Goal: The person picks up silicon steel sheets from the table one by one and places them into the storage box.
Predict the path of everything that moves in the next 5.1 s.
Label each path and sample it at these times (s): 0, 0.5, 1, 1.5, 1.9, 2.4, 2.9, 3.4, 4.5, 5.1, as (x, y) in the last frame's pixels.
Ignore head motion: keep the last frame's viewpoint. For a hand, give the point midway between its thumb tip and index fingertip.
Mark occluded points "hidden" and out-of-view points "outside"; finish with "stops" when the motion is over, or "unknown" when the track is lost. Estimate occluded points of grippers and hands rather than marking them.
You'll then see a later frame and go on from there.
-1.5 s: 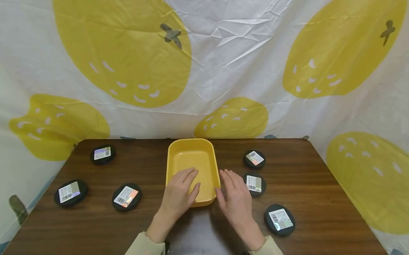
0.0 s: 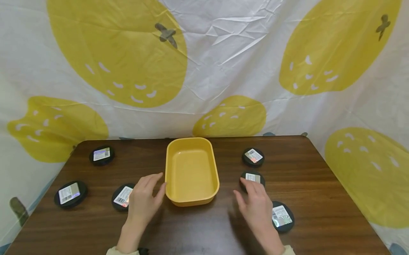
left hand: (164, 175) (156, 178) (151, 178) (145, 179) (141, 179) (133, 179) (131, 179) (132, 179) (130, 183) (134, 186)
right hand: (233, 181) (247, 184) (254, 186) (261, 188) (265, 189) (270, 193) (273, 195) (274, 199) (270, 202) (267, 203)

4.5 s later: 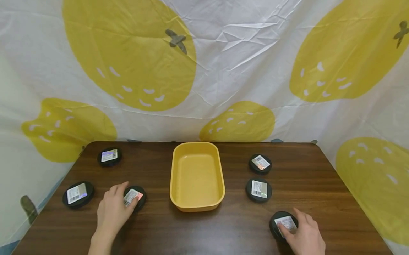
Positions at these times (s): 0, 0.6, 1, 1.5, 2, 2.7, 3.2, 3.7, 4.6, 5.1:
left hand: (136, 186) (140, 188) (141, 189) (141, 190) stops
right hand: (277, 211) (273, 211) (272, 212) (269, 215) (269, 215) (270, 217) (271, 217) (271, 217) (272, 217) (271, 214)

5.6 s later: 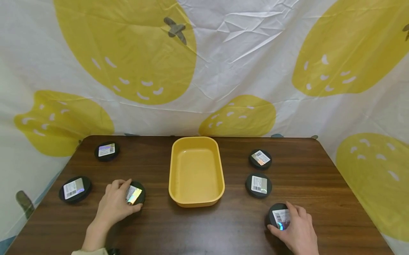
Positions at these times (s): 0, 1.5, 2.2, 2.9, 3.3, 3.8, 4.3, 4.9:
black round disc with label: (280, 218) (272, 209) (266, 205) (262, 200) (258, 197) (252, 193) (247, 190) (238, 183)
right hand: (270, 209) (261, 200) (256, 197) (253, 192) (248, 189) (242, 186) (238, 183) (230, 178)

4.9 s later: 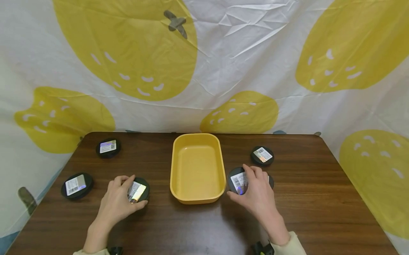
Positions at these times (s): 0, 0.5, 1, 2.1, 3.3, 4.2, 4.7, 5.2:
black round disc with label: (240, 181) (235, 177) (229, 176) (218, 168) (207, 163) (202, 159) (200, 157) (198, 155)
right hand: (231, 175) (227, 172) (222, 170) (211, 163) (202, 158) (197, 155) (195, 153) (193, 151)

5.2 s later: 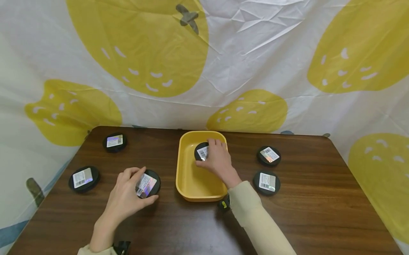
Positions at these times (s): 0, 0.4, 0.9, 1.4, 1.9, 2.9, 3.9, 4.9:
black round disc with label: (204, 153) (202, 150) (200, 146) (198, 143) (196, 144) (198, 149) stops
right hand: (199, 149) (197, 148) (196, 144) (193, 141) (192, 140) (193, 146) stops

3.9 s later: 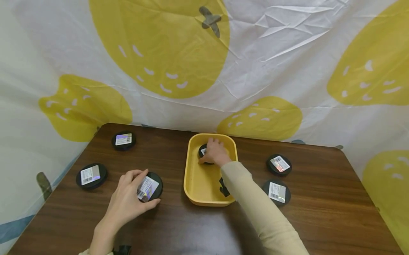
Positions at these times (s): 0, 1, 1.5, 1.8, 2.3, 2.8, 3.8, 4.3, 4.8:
black round disc with label: (149, 187) (151, 187) (153, 185) (156, 184) (160, 182) (168, 175) (178, 169) (181, 166) (186, 163)
left hand: (154, 181) (156, 180) (158, 179) (161, 178) (166, 176) (174, 171) (183, 164) (186, 162) (191, 159)
right hand: (201, 150) (201, 152) (204, 147) (210, 142) (218, 144) (231, 150) (242, 161) (245, 163) (251, 166)

